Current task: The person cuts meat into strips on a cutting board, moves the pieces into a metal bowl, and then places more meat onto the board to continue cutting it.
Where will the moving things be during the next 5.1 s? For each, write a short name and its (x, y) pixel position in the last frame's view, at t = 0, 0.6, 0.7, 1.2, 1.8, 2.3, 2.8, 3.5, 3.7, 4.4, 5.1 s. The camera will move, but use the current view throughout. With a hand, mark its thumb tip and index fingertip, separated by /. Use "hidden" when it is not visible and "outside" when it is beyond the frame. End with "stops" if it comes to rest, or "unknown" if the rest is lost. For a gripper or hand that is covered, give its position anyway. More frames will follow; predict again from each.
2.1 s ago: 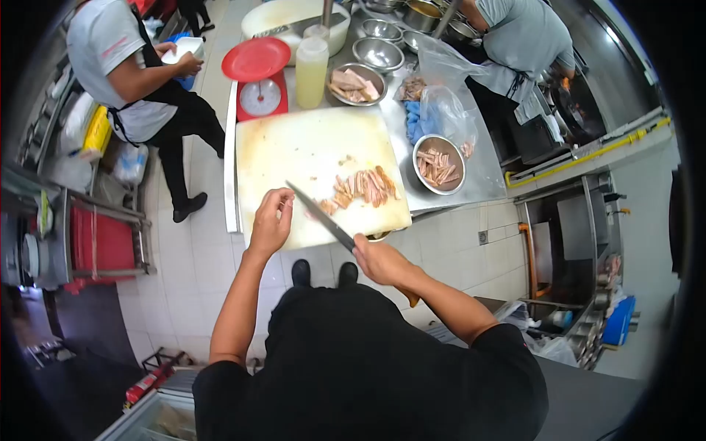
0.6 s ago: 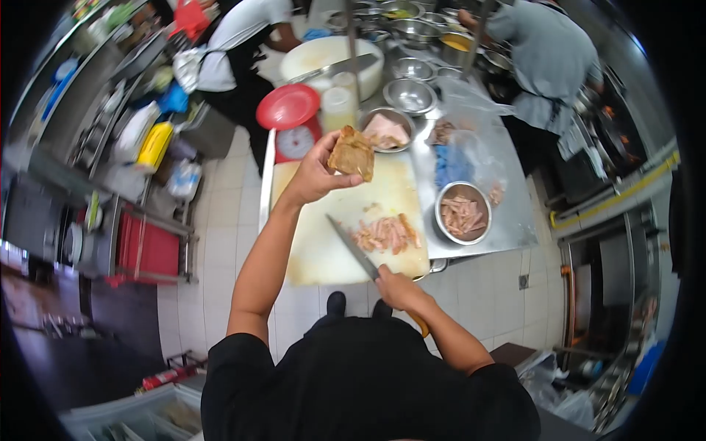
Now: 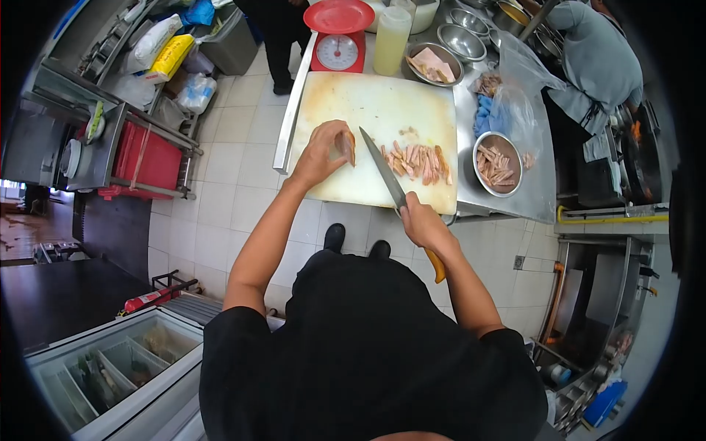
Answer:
long knife with orange handle: (398, 197) (390, 199) (393, 196) (391, 193) (391, 189) (398, 168) (401, 204) (390, 209) (387, 211) (370, 194) (387, 208)
chunk of pink cooked meat: (347, 147) (347, 152) (347, 150) (349, 156) (347, 158) (345, 152) (340, 146) (340, 159) (341, 157) (339, 156) (342, 163)
left hand: (348, 159)/(344, 125) (356, 177)/(347, 142) (351, 166)/(344, 142) (344, 146)/(344, 141) (345, 147)/(346, 140) (345, 147)/(343, 138) (332, 147)/(328, 134) (339, 174)/(341, 153) (337, 173)/(341, 152) (339, 172)/(340, 152) (335, 177)/(346, 148)
right hand: (404, 210)/(412, 208) (395, 213)/(405, 210) (400, 209)/(410, 207) (401, 208)/(412, 206) (406, 202)/(411, 199) (406, 183)/(417, 183) (408, 217)/(417, 225) (399, 226)/(407, 224) (402, 228)/(405, 225) (381, 210)/(383, 204) (398, 222)/(401, 218)

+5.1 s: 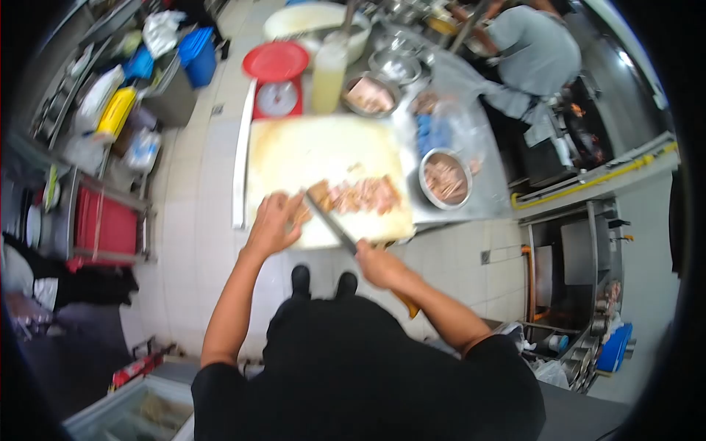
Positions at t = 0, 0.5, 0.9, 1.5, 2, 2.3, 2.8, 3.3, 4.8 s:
long knife with orange handle: (350, 245) (351, 240) (348, 243) (339, 251) (330, 242) (321, 234) (306, 216) (323, 236) (363, 247)
chunk of pink cooked meat: (300, 212) (295, 203) (291, 205) (290, 206) (290, 206) (289, 204) (290, 201) (291, 200) (310, 198)
left hand: (295, 225)/(300, 195) (301, 213)/(297, 190) (286, 202)/(287, 198) (284, 199)/(286, 193) (283, 198)/(285, 193) (283, 197)/(284, 192) (285, 199)/(285, 194) (284, 199)/(285, 194) (301, 201)/(304, 182)
right hand: (363, 256)/(365, 251) (358, 251)/(365, 247) (356, 256)/(364, 251) (359, 269)/(359, 262) (350, 262)/(349, 255) (340, 254)/(340, 246) (319, 233)/(319, 225) (339, 255)/(337, 248) (371, 260)/(377, 258)

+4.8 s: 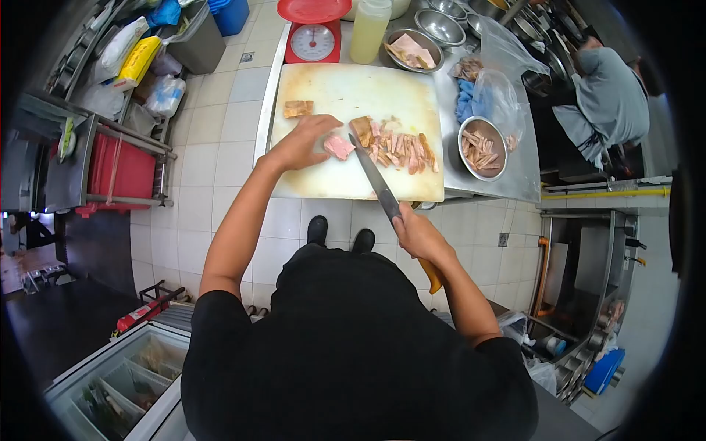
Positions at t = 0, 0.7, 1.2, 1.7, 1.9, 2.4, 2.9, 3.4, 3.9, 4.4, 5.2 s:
long knife with orange handle: (389, 205) (387, 206) (388, 197) (382, 205) (392, 201) (377, 196) (384, 214) (379, 204) (375, 204) (372, 205) (369, 196)
chunk of pink cooked meat: (339, 147) (342, 167) (346, 168) (344, 168) (338, 171) (348, 173) (348, 175) (346, 175) stops
left hand: (329, 149)/(335, 130) (346, 176)/(338, 150) (342, 167)/(345, 161) (338, 164)/(341, 158) (324, 176)/(334, 156) (345, 171)/(344, 158) (343, 166)/(346, 159) (339, 167)/(343, 160) (339, 168)/(342, 161) (336, 168)/(338, 163) (332, 170)/(333, 166)
right hand: (396, 220)/(402, 219) (393, 221)/(401, 219) (395, 215)/(403, 213) (396, 230)/(399, 222) (401, 219)/(409, 217) (392, 218)/(394, 212) (401, 243)/(402, 234) (390, 224)/(395, 220) (390, 225)/(391, 217) (386, 227)/(389, 218) (383, 213)/(386, 208)

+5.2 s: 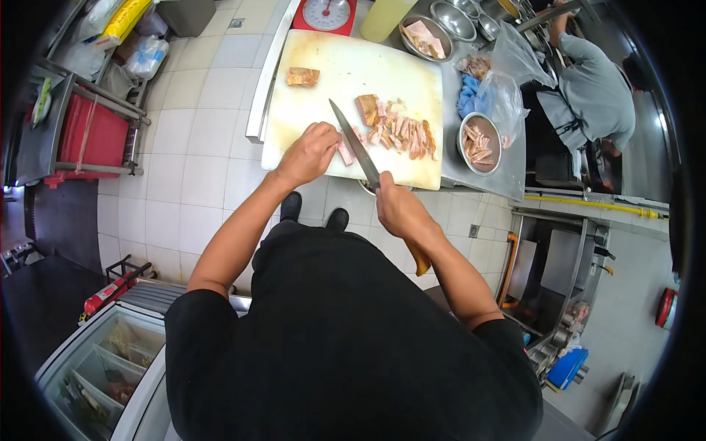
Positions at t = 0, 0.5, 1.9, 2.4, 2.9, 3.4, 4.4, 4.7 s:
long knife with orange handle: (373, 178) (370, 178) (371, 174) (385, 176) (381, 177) (381, 181) (366, 180) (358, 176)
brown-skinned slice of meat: (302, 77) (302, 77) (302, 77) (307, 70) (334, 117) (333, 142) stops
left hand: (336, 146)/(338, 141) (334, 146)/(339, 142) (318, 131)/(319, 125) (309, 82)/(312, 61) (324, 117)/(337, 90) (329, 132)/(345, 115) (327, 143)/(331, 137) (324, 143)/(327, 140)
right hand: (386, 197)/(388, 191) (384, 198)/(385, 190) (379, 191)/(386, 187) (392, 191)/(397, 189) (389, 195)/(394, 192) (389, 195)/(396, 193) (381, 204)/(383, 195) (372, 197)/(374, 189)

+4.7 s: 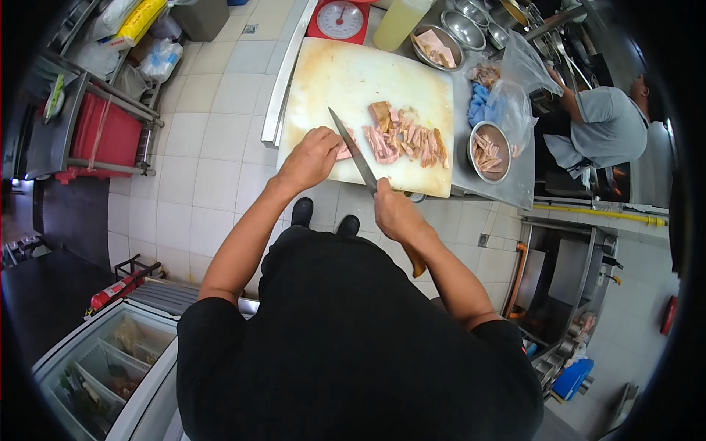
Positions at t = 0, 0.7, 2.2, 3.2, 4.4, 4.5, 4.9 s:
long knife with orange handle: (371, 182) (364, 188) (372, 190) (367, 201) (392, 187) (389, 191) (386, 189)
brown-skinned block of meat: (379, 115) (379, 115) (379, 115) (376, 109) (334, 129) stops
left hand: (337, 150)/(341, 146) (334, 148)/(336, 145) (334, 144)/(339, 139) (376, 120)/(367, 113) (327, 134)/(324, 121) (329, 139)/(330, 126) (327, 143)/(335, 129)
right hand: (383, 203)/(386, 195) (376, 209)/(377, 202) (384, 209)/(387, 205) (378, 215)/(382, 210) (399, 205)/(406, 204) (398, 206)/(404, 204) (404, 210)/(403, 201)

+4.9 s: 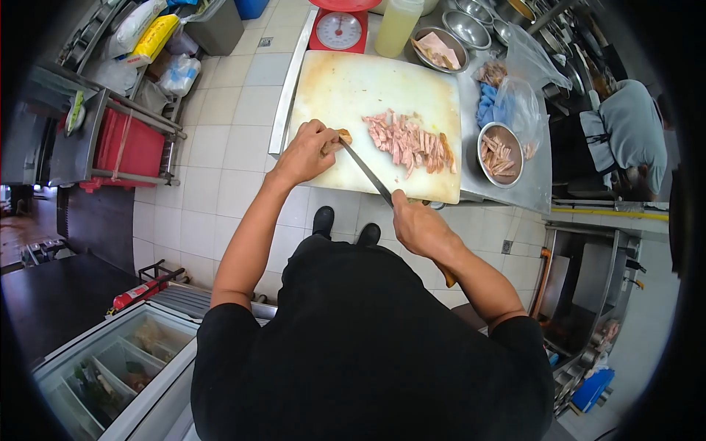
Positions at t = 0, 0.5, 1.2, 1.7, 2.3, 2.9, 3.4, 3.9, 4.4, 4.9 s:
long knife with orange handle: (387, 196) (387, 201) (410, 205) (412, 205) (408, 209) (418, 212) (413, 204) (395, 195) (421, 207) (412, 197)
brown-skinned block of meat: (333, 141) (319, 148) stops
small browned end piece of meat: hidden (344, 136) (365, 145) (370, 161) (368, 158) (367, 157) (366, 157) (363, 162) (375, 157) (359, 158)
left hand: (329, 153)/(336, 139) (319, 154)/(325, 139) (378, 152)/(375, 144) (368, 158)/(379, 147) (360, 158)/(363, 152) (362, 153)/(365, 147) (362, 153)/(365, 147) (359, 158)/(360, 153) (368, 151)/(370, 148) (355, 147)/(358, 142)
right hand: (405, 217)/(405, 208) (403, 217)/(405, 211) (421, 223)/(423, 219) (419, 216)/(426, 214) (412, 226)/(420, 224) (428, 228)/(435, 224) (423, 219)/(430, 217) (402, 211)/(409, 208) (431, 221)/(437, 218) (418, 213)/(428, 212)

